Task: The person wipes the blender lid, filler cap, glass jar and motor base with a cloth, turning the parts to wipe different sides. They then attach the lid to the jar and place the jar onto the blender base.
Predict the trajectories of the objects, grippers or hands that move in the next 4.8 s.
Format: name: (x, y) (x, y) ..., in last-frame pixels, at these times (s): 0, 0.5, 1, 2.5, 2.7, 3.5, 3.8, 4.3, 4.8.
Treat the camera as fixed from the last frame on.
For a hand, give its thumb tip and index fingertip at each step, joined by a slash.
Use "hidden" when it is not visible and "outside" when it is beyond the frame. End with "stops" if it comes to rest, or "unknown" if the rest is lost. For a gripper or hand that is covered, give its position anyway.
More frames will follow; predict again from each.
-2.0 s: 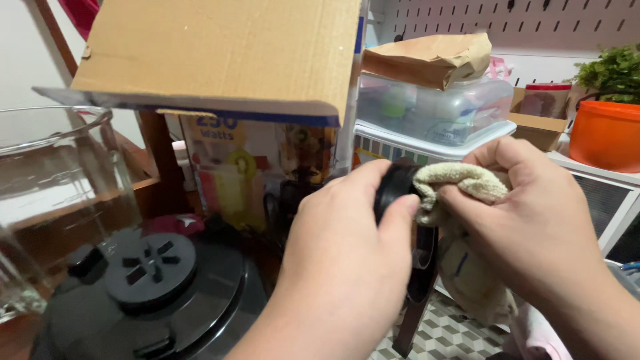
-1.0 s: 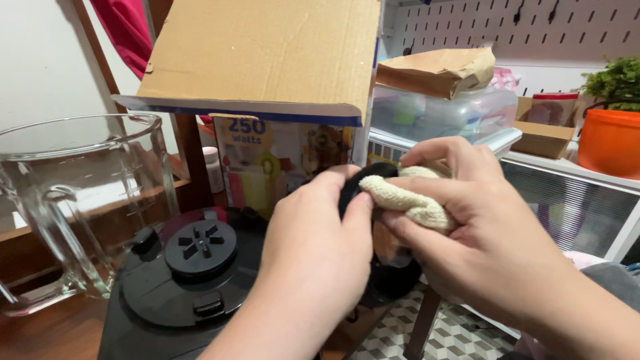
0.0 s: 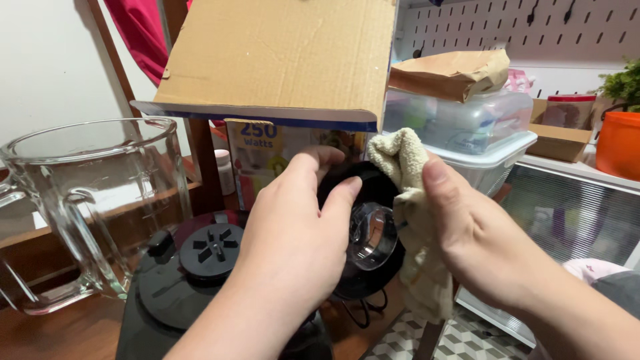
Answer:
black blender lid with clear filler cap: (367, 234) (358, 242) (344, 226) (405, 181) (400, 185) (407, 183) (400, 184) (379, 192) (378, 177)
cream striped cloth: (418, 220) (421, 240) (421, 244) (471, 213) (462, 219) (470, 216) (465, 218) (449, 222) (449, 214)
Astron cardboard blender box: (298, 132) (298, 132) (298, 132) (296, 118) (293, 118) (305, 115) (312, 118) (306, 111) (298, 110)
left hand: (356, 175)/(338, 158) (321, 160)/(312, 152) (284, 150)/(271, 143) (211, 47)/(243, 95) (214, 66)/(234, 96) (386, 107)/(350, 29) (325, 107)/(303, 50) (239, 87)/(242, 38) (322, 130)/(312, 143)
right hand: (424, 166)/(387, 158) (394, 173)/(365, 152) (406, 175)/(378, 171) (452, 177)/(454, 168) (445, 184)/(448, 172) (452, 180)/(461, 160) (450, 180)/(458, 161) (428, 184)/(439, 160) (437, 159)/(423, 137)

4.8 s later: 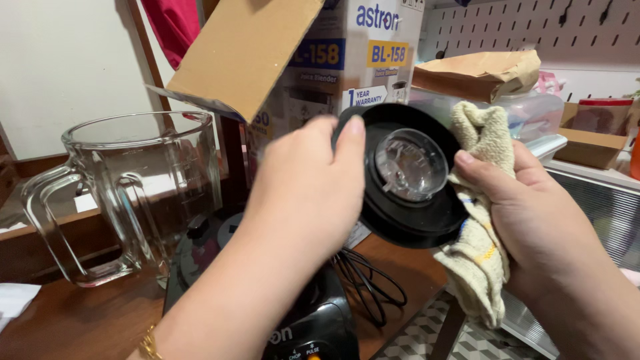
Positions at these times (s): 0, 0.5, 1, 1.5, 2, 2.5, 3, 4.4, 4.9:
black blender lid with clear filler cap: (408, 172) (393, 200) (362, 245) (350, 191) (354, 189) (397, 227) (373, 182) (397, 154) (389, 166)
cream striped cloth: (480, 212) (452, 188) (376, 184) (370, 226) (434, 220) (436, 188) (443, 223) (471, 205) (468, 169)
left hand: (355, 124)/(344, 137) (360, 145)/(350, 143) (346, 146)/(339, 157) (321, 132)/(313, 137) (320, 128)/(315, 137) (379, 159)/(370, 164) (333, 113)/(318, 99) (342, 131)/(322, 125) (312, 105)/(341, 135)
right hand: (469, 156)/(455, 134) (431, 160)/(432, 143) (360, 226)/(342, 204) (379, 258)/(362, 242) (417, 210)/(405, 196) (431, 160)/(418, 132) (435, 160)/(414, 148) (464, 153)/(464, 130) (443, 199)/(463, 146)

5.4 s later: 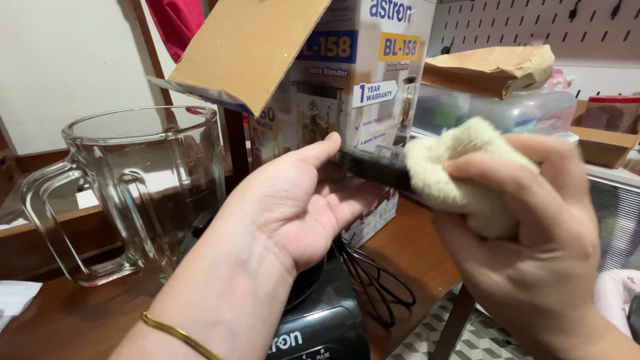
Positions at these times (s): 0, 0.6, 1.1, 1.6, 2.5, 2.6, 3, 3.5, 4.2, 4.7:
black blender lid with clear filler cap: (382, 168) (378, 166) (384, 188) (405, 200) (365, 171) (365, 169) (374, 190) (395, 222) (411, 152) (395, 151)
cream striped cloth: (465, 178) (425, 189) (437, 168) (444, 160) (446, 198) (460, 203) (433, 168) (439, 194) (439, 247) (454, 256)
left hand: (333, 133)/(363, 138) (335, 116)/(364, 127) (361, 122)/(392, 129) (346, 125)/(386, 137) (295, 119)/(332, 120) (293, 117)/(328, 117) (345, 106)/(378, 121) (416, 132)/(422, 129) (377, 79)/(402, 89) (321, 100)/(368, 105)
right hand: (442, 210)/(458, 167) (442, 209)/(411, 176) (447, 161)/(421, 141) (441, 157)/(419, 130) (434, 213)/(413, 198) (442, 202)/(427, 189) (455, 132)/(435, 91) (450, 97)/(418, 128) (467, 144)/(414, 173) (456, 170)/(426, 179)

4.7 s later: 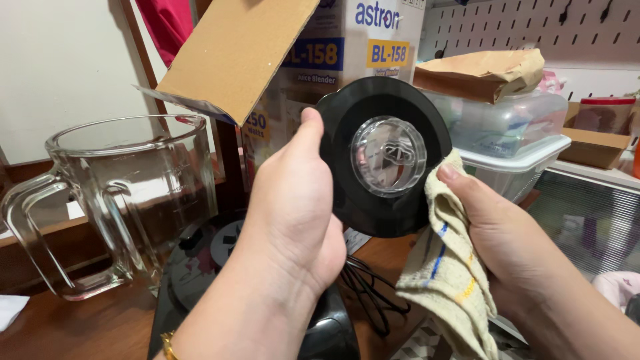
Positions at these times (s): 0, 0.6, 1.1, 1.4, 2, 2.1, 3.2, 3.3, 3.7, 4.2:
black blender lid with clear filler cap: (385, 157) (378, 170) (373, 180) (391, 191) (360, 190) (358, 195) (364, 173) (366, 175) (359, 176) (352, 172)
cream striped cloth: (447, 260) (458, 250) (469, 205) (437, 192) (379, 195) (390, 190) (445, 256) (453, 261) (475, 269) (457, 262)
left hand: (309, 110)/(356, 113) (295, 123)/(344, 132) (303, 126)/(352, 135) (326, 131)/(379, 142) (319, 128)/(368, 145) (323, 129)/(371, 145) (282, 126)/(336, 127) (281, 124)/(334, 131) (276, 118)/(325, 123) (268, 119)/(315, 117)
right hand: (447, 174)/(418, 184) (459, 171)/(438, 178) (493, 137)/(471, 136) (433, 138)/(419, 127) (360, 210)/(361, 173) (367, 200)/(377, 154) (442, 189)/(420, 196) (440, 190)/(417, 198) (454, 193)/(425, 195) (436, 186)/(420, 202)

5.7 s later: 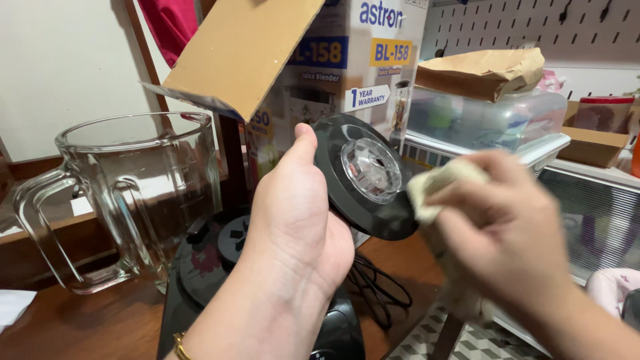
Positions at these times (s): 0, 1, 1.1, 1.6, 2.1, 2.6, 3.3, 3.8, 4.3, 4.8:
black blender lid with clear filler cap: (367, 175) (365, 184) (357, 186) (350, 196) (327, 219) (228, 213) hidden hidden hidden outside
cream striped cloth: (447, 215) (398, 219) (408, 235) (426, 223) (370, 188) (335, 222) (286, 295) outside (277, 263) (313, 278)
left hand: (300, 124)/(349, 121) (318, 127)/(360, 131) (313, 123)/(353, 125) (305, 122)/(350, 133) (302, 129)/(350, 137) (148, 98)/(236, 101) outside outside outside outside
right hand: (443, 206)/(430, 197) (395, 245)/(381, 230) (402, 241)/(386, 231) (433, 190)/(423, 168) (367, 172)/(342, 139) (312, 145)/(299, 102) (240, 191)/(232, 199) (82, 251)/(117, 232) (267, 145)/(258, 138) (298, 173)/(273, 181)

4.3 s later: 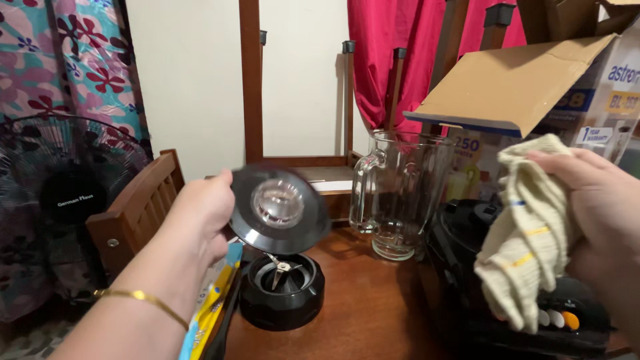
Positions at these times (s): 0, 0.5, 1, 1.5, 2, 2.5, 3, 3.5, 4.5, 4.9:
black blender lid with clear filler cap: (278, 207) (321, 236) (334, 252) stops
cream striped cloth: (525, 230) (539, 256) (551, 246) (612, 221) (491, 246) (439, 273) (376, 286) (597, 237) (589, 310) (525, 293)
black blender blade assembly: (282, 289) (282, 289) (282, 289) (288, 291) (288, 267) (377, 247) (294, 217) (296, 295) (305, 285) (305, 285)
black Astron blender motor base: (505, 285) (505, 285) (505, 285) (505, 285) (505, 285) (505, 285) (505, 285) (505, 285) (489, 284) (436, 289)
left hand: (229, 172)/(257, 182) (291, 209)/(302, 210) (301, 216)/(290, 229) (313, 326)/(257, 238) (316, 294)/(255, 197) (404, 313)/(333, 145) (330, 234)/(243, 180) (322, 321)/(259, 253) (424, 219)/(398, 244) (373, 235)/(371, 247)
right hand: (536, 155)/(524, 152) (537, 180)/(511, 184) (557, 180)/(526, 182) (570, 173)/(541, 169) (498, 168)/(472, 155) (405, 168)/(364, 177) (377, 221)/(364, 206) (590, 172)/(558, 181) (582, 255)/(553, 248) (524, 248)/(494, 250)

